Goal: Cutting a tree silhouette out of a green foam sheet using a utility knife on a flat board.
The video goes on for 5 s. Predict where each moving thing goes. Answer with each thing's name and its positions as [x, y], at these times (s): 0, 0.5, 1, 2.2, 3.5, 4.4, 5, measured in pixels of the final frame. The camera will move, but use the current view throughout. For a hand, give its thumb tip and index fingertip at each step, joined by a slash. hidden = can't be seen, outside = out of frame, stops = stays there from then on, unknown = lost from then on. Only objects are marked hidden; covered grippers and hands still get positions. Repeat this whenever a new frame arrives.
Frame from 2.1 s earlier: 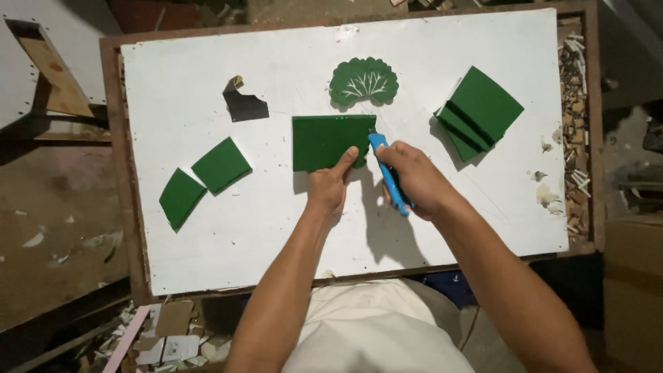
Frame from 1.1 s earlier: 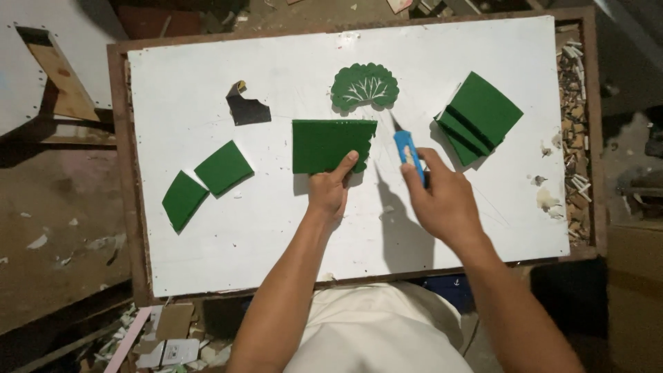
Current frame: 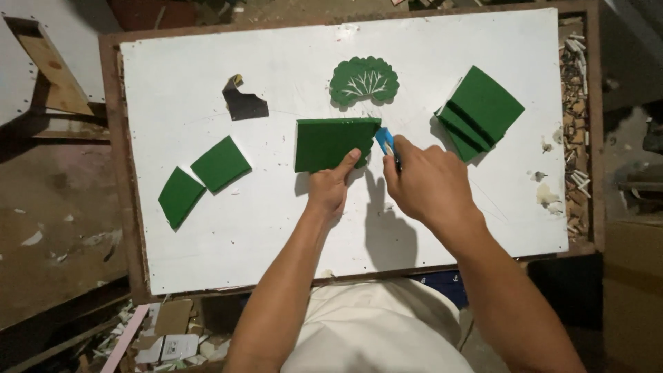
blue utility knife: [390, 149] [380, 146] [387, 157] [395, 116] [404, 160] [392, 179] [386, 173]
left hand: [364, 150]/[361, 150] [357, 156]/[344, 138] [360, 152]/[356, 154] [351, 155]/[334, 133] stops
right hand: [386, 159]/[399, 159] [385, 157]/[393, 157] [388, 169]/[398, 161] [370, 124]/[386, 117] [406, 171]/[405, 155] [400, 165]/[372, 161] [391, 159]/[370, 157]

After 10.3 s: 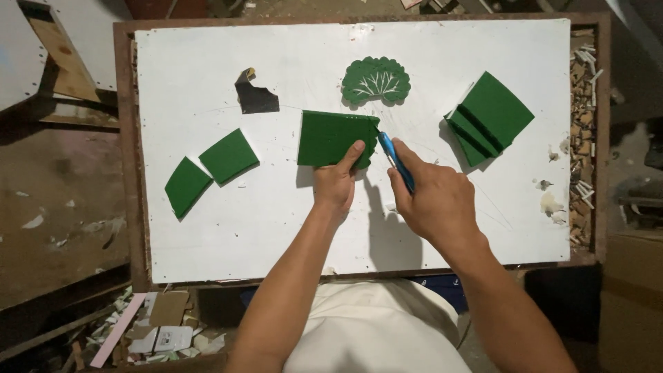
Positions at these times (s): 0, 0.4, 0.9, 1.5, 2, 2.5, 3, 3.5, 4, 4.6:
green foam sheet with scalloped edge: [338, 139] [339, 139] [339, 138] [334, 137] [332, 137] [328, 141] [340, 139] [344, 142] [332, 128] [348, 127]
blue utility knife: [396, 162] [392, 156] [387, 150] [416, 108] [409, 159] [403, 132] [399, 139] [414, 145] [419, 165] [403, 170]
left hand: [362, 149]/[342, 127] [362, 149]/[343, 128] [362, 148]/[343, 128] [359, 144]/[339, 125] [347, 141]/[337, 129] [346, 144]/[337, 133] [361, 155]/[346, 133] [351, 147]/[338, 129] [346, 134]/[333, 118] [352, 133]/[353, 117]
right hand: [396, 172]/[399, 147] [392, 168]/[396, 143] [393, 172]/[397, 150] [404, 120]/[413, 104] [395, 178]/[406, 160] [381, 152]/[396, 140] [374, 156]/[392, 147] [401, 143]/[410, 138] [423, 157]/[413, 153] [414, 164]/[387, 151]

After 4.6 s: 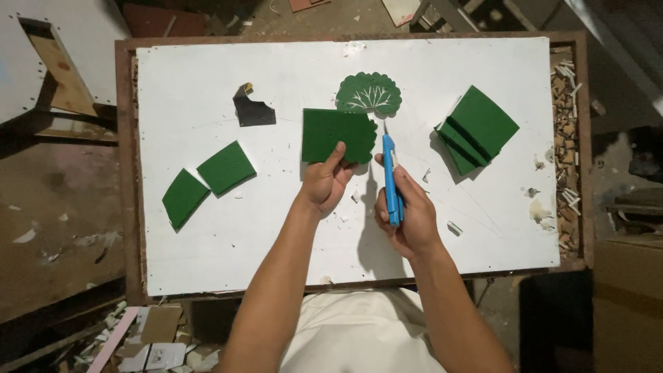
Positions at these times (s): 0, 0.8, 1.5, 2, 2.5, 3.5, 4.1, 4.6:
blue utility knife: [392, 176] [387, 171] [389, 166] [387, 166] [391, 169] [387, 164] [390, 167] [406, 174]
left hand: [343, 141]/[343, 126] [345, 152]/[343, 138] [348, 153]/[345, 141] [349, 153]/[345, 143] [350, 155]/[346, 144] [354, 152]/[349, 148] [353, 154]/[348, 147] [349, 150]/[344, 137]
right hand: [402, 169]/[377, 158] [395, 160]/[367, 155] [396, 152]/[369, 153] [392, 149]/[376, 170] [391, 159]/[382, 156] [384, 162]/[384, 150] [389, 169]/[389, 153] [407, 169]/[401, 154]

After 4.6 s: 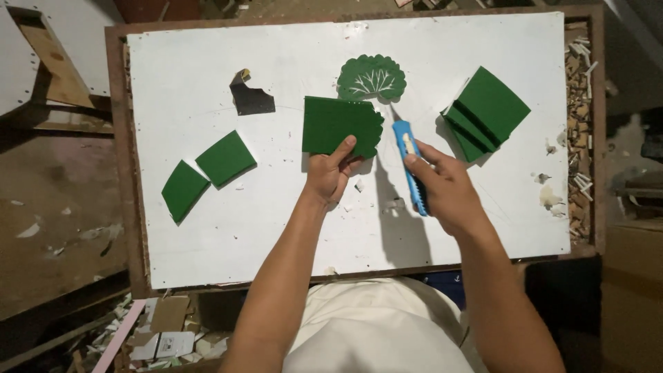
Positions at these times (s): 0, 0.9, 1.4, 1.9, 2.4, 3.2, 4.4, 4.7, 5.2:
blue utility knife: [410, 164] [404, 137] [390, 149] [388, 145] [381, 135] [392, 71] [415, 171] [410, 169] [406, 159]
left hand: [352, 139]/[346, 126] [352, 139]/[347, 125] [354, 137]/[349, 124] [355, 139]/[353, 132] [351, 139]/[348, 135] [352, 143]/[349, 129] [340, 131]/[340, 113] stops
right hand: [411, 159]/[406, 144] [398, 152]/[407, 128] [389, 163]/[391, 137] [388, 156]/[392, 140] [380, 147]/[390, 135] [380, 97]/[386, 76] [427, 157]/[403, 173] [422, 154]/[399, 174] [419, 144]/[398, 173]

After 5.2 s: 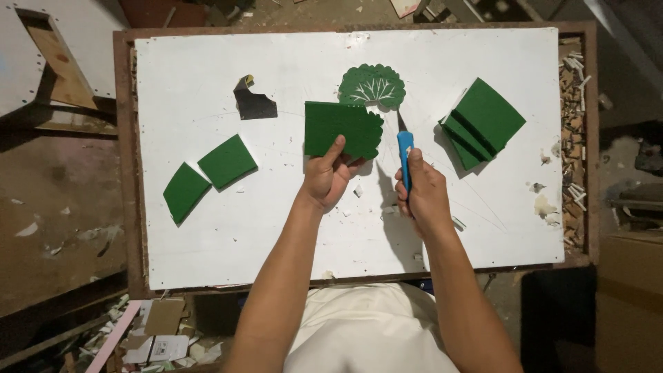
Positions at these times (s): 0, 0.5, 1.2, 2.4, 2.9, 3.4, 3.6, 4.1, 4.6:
blue utility knife: [406, 163] [404, 169] [388, 166] [389, 153] [401, 161] [398, 155] [397, 154] [391, 145] [389, 144]
left hand: [341, 136]/[341, 119] [342, 139]/[340, 121] [343, 140]/[342, 124] [349, 147]/[347, 138] [344, 139]/[342, 125] [347, 140]/[344, 125] stops
right hand: [419, 149]/[398, 177] [413, 162]/[392, 159] [397, 155]/[370, 153] [394, 139]/[374, 145] [406, 147]/[390, 153] [402, 142]/[385, 150] [399, 142]/[385, 150] [389, 139]/[384, 149] [389, 151]/[384, 153]

